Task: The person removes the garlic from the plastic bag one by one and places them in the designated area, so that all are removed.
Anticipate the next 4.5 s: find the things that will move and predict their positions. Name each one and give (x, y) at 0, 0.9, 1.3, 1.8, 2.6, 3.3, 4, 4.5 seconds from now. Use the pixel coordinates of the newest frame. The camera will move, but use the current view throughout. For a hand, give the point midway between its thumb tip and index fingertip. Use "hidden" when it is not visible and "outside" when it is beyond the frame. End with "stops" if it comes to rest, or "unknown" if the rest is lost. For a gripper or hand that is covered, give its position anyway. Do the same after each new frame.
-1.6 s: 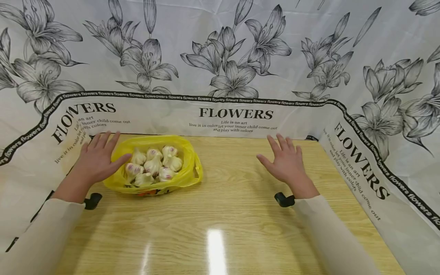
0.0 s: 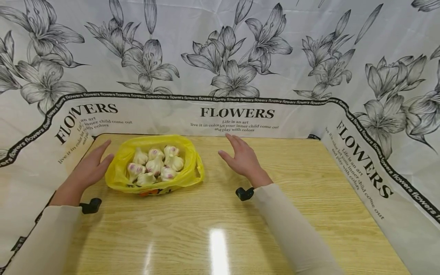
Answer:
yellow plastic bag of garlic: (155, 164) (155, 164) (155, 164) (155, 165) (156, 166) (164, 167) (181, 167) (197, 167)
white garlic bulb: (146, 180) (146, 180) (146, 180) (146, 180) (146, 181) (155, 180) (173, 181) (187, 181)
purple-streaked garlic bulb: (168, 174) (168, 174) (168, 174) (168, 174) (169, 175) (176, 175) (193, 175) (208, 175)
left hand: (120, 146) (123, 149) (124, 151) (126, 153) (130, 157) (135, 155) (152, 155) (169, 156)
right hand: (229, 142) (209, 150) (202, 152) (196, 154) (198, 157) (209, 157) (227, 155) (242, 156)

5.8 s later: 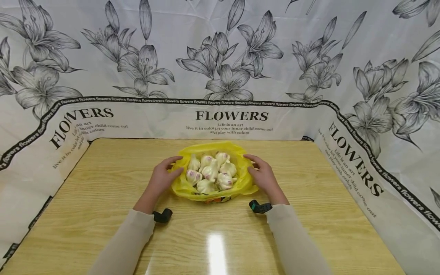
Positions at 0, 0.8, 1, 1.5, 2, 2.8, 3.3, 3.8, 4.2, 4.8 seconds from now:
right hand: (252, 160) (246, 161) (248, 162) (247, 161) (248, 160) (245, 160) (247, 161) (241, 157) (231, 159) (215, 169)

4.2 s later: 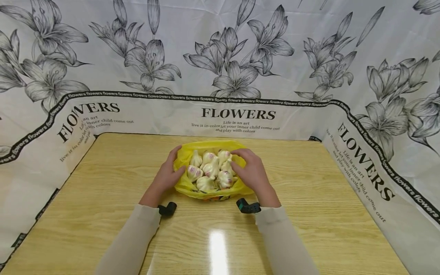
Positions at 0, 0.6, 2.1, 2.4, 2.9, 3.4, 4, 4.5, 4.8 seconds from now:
white garlic bulb: (206, 184) (206, 184) (206, 184) (208, 181) (216, 170) (236, 159) (261, 153) (271, 155) (276, 162)
right hand: (237, 158) (220, 168) (217, 178) (220, 174) (231, 165) (253, 154) (280, 148) (288, 151) (290, 154)

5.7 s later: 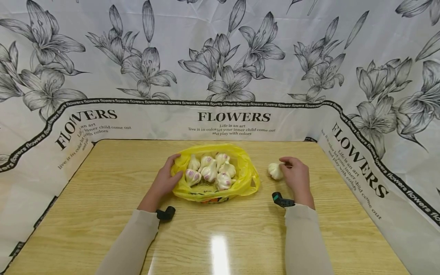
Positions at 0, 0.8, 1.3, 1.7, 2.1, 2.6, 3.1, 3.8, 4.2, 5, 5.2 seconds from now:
right hand: (287, 161) (287, 161) (285, 160) (283, 156) (274, 155) (260, 156) (247, 161) (236, 168) (233, 172) (228, 179) (227, 181)

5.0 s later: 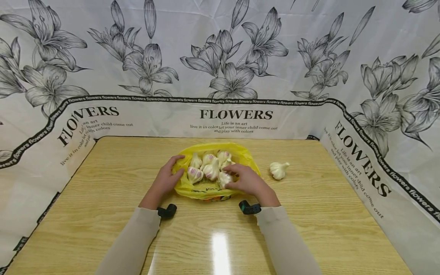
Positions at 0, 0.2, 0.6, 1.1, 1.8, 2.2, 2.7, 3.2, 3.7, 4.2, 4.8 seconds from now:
purple-streaked garlic bulb: (225, 180) (226, 181) (225, 181) (226, 179) (227, 172) (231, 166) (246, 158) (256, 157) (268, 158) (283, 154) (301, 155)
right hand: (230, 177) (229, 179) (229, 180) (230, 178) (232, 172) (237, 165) (251, 157) (261, 155) (273, 156) (290, 151) (307, 150)

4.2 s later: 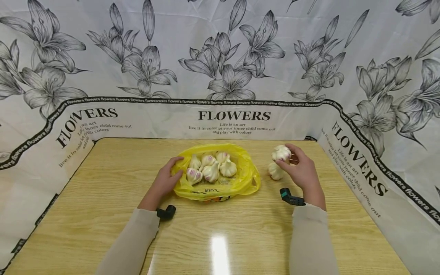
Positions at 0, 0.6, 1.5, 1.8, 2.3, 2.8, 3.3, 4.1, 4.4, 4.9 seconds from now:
purple-streaked garlic bulb: (281, 154) (298, 155) (297, 165) (292, 167) (287, 168) stops
right hand: (287, 151) (304, 150) (304, 158) (298, 160) (292, 162) (292, 162) (287, 155) (250, 156) (241, 159) (235, 161)

